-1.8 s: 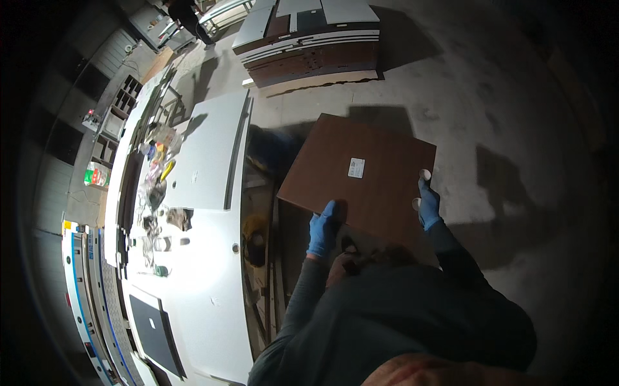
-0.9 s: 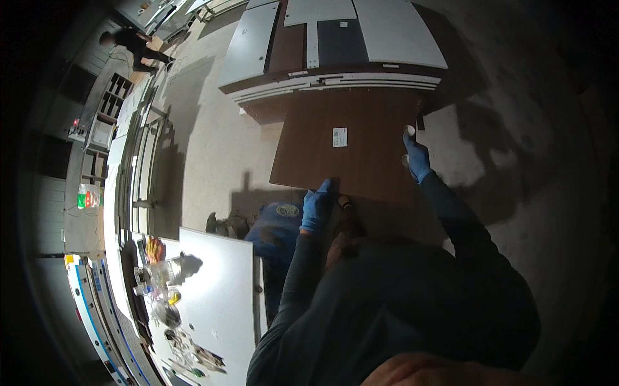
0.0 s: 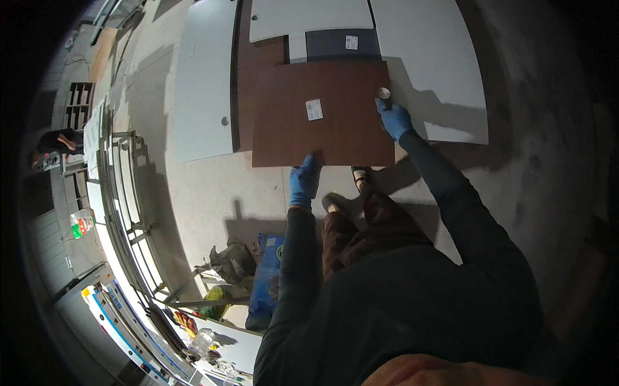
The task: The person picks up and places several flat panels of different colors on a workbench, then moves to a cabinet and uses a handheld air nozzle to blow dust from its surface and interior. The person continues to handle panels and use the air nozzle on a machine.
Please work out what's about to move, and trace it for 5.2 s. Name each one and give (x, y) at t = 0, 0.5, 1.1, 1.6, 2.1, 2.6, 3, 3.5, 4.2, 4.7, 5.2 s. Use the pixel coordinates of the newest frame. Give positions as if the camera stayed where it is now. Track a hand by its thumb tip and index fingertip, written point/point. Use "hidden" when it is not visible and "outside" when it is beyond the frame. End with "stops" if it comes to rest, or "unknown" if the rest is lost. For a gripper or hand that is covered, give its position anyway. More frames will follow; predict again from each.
brown wood-grain panel with label: (322, 113) (313, 88) (317, 90) (312, 87) (312, 87) (312, 89) (306, 92) stops
left hand: (319, 163)/(317, 154) (326, 150)/(325, 150) (315, 149)/(313, 147) (310, 141)/(314, 145) (310, 143)/(314, 146) (308, 141)/(313, 144) (278, 141)/(284, 147) (277, 143)/(281, 145) (278, 142)/(284, 147) (281, 143)/(286, 146) (291, 146)/(285, 146)
right hand: (375, 100)/(382, 117) (369, 104)/(377, 96) (372, 134)/(365, 123) (372, 147)/(364, 121) (370, 147)/(363, 122) (375, 145)/(367, 124) (377, 146)/(367, 123) (376, 147)/(368, 125) (385, 146)/(379, 123) (386, 147)/(381, 125) (386, 138)/(381, 124)

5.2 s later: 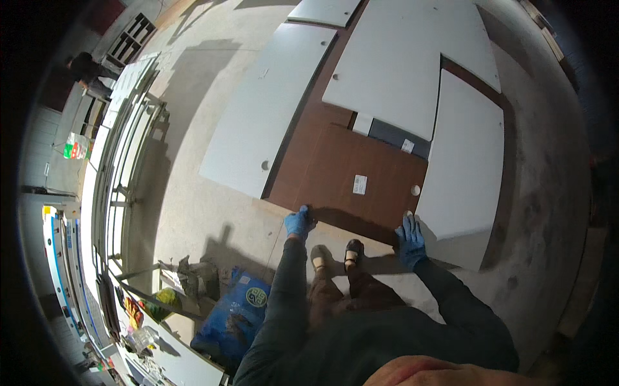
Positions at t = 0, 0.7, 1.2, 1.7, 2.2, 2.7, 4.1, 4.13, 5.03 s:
left hand: (313, 213)/(307, 209) (286, 263)/(289, 268) (240, 275)/(244, 277) (213, 268)/(219, 270) (158, 265)/(165, 266) (117, 271)/(122, 276) (122, 242)/(133, 242) (124, 239)/(135, 239) (191, 280)/(200, 282)
right hand: (399, 241)/(400, 228) (335, 235)/(337, 211) (318, 224)/(322, 197) (271, 211)/(265, 189) (175, 211)/(171, 201) (135, 194)/(137, 189) (117, 245)/(122, 250) (120, 245)/(124, 250) (171, 308)/(181, 311)

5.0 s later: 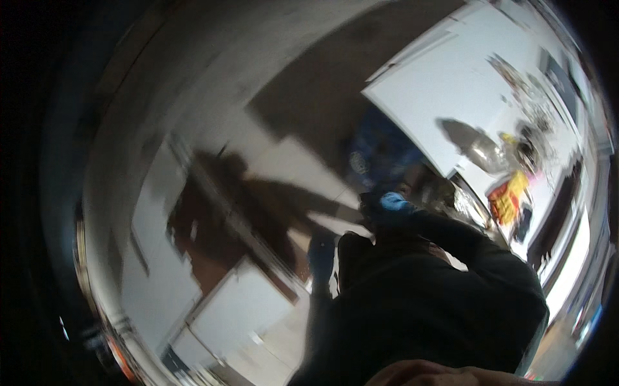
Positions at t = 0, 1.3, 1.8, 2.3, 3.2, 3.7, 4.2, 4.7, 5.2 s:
long narrow white panel strip: hidden (576, 235) (496, 170) (235, 277) (202, 286) (208, 281) (209, 281) (209, 280) (205, 274)
left hand: (331, 236)/(327, 228) (531, 266)/(534, 253) (499, 225)/(488, 199) (266, 264)/(267, 260) (218, 279)/(210, 284) (224, 270)/(212, 279) (225, 271)/(213, 280) unknown
right hand: (370, 213)/(368, 201) (556, 276)/(559, 268) (491, 266)/(513, 236) (320, 256)/(300, 242) (244, 258)/(232, 248) (250, 252)/(258, 246) (252, 252)/(262, 250) (252, 255)/(261, 253) (278, 204)/(288, 204)

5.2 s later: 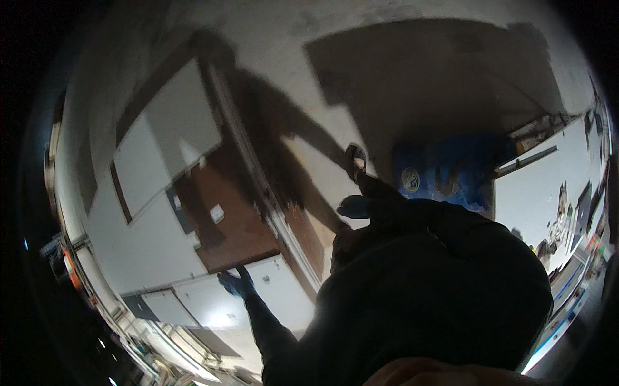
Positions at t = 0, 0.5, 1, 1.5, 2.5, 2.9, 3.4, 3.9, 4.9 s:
left hand: (239, 263)/(222, 268) (291, 99)/(271, 92) outside outside (545, 29)/(542, 28) (576, 58)/(574, 59) (579, 73)/(577, 71) (596, 108)/(595, 106) (605, 141)/(604, 140)
right hand: (339, 213)/(347, 214) (435, 75)/(435, 84) (476, 105)/(473, 111) (534, 46)/(531, 49) (577, 72)/(575, 74) (581, 81)/(579, 82) (595, 101)/(593, 101) (588, 125)/(587, 125) (599, 156)/(599, 157)

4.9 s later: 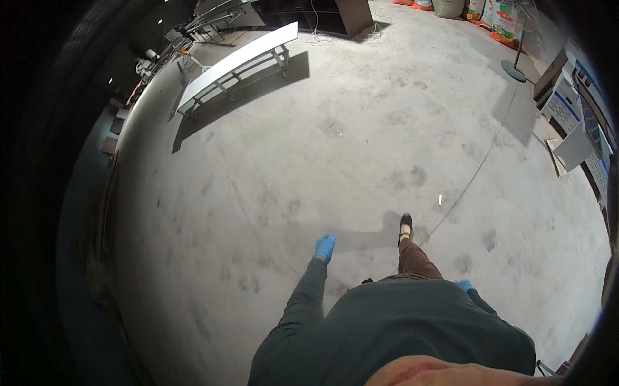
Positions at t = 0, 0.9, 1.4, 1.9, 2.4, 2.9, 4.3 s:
left hand: (333, 238)/(335, 240) (313, 90)/(313, 93) (308, 57)/(308, 62) (292, 39)/(293, 41) (295, 28)/(296, 30) (288, 23)/(289, 23) (289, 19)/(290, 20)
right hand: (451, 286)/(456, 288) (394, 90)/(398, 93) (362, 44)/(366, 47) (331, 19)/(331, 21) outside/(319, 0) outside (330, 13)/(332, 13)

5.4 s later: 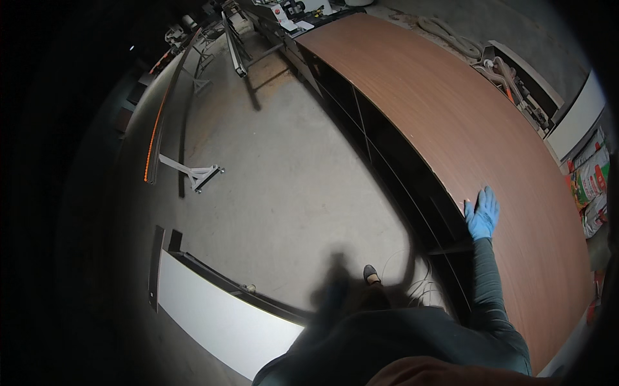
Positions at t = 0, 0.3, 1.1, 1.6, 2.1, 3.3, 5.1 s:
left hand: (341, 281)/(342, 282) (317, 264)/(319, 267) (294, 162)/(295, 163) (257, 136)/(259, 139) (277, 97)/(279, 101) (275, 96)/(273, 98) (500, 237)/(519, 228)
right hand: (470, 203)/(484, 191) (473, 206)/(486, 191) (304, 75)/(307, 68) (377, 38)/(388, 43) (300, 31)/(307, 30) (289, 53)/(298, 52) (450, 301)/(447, 303)

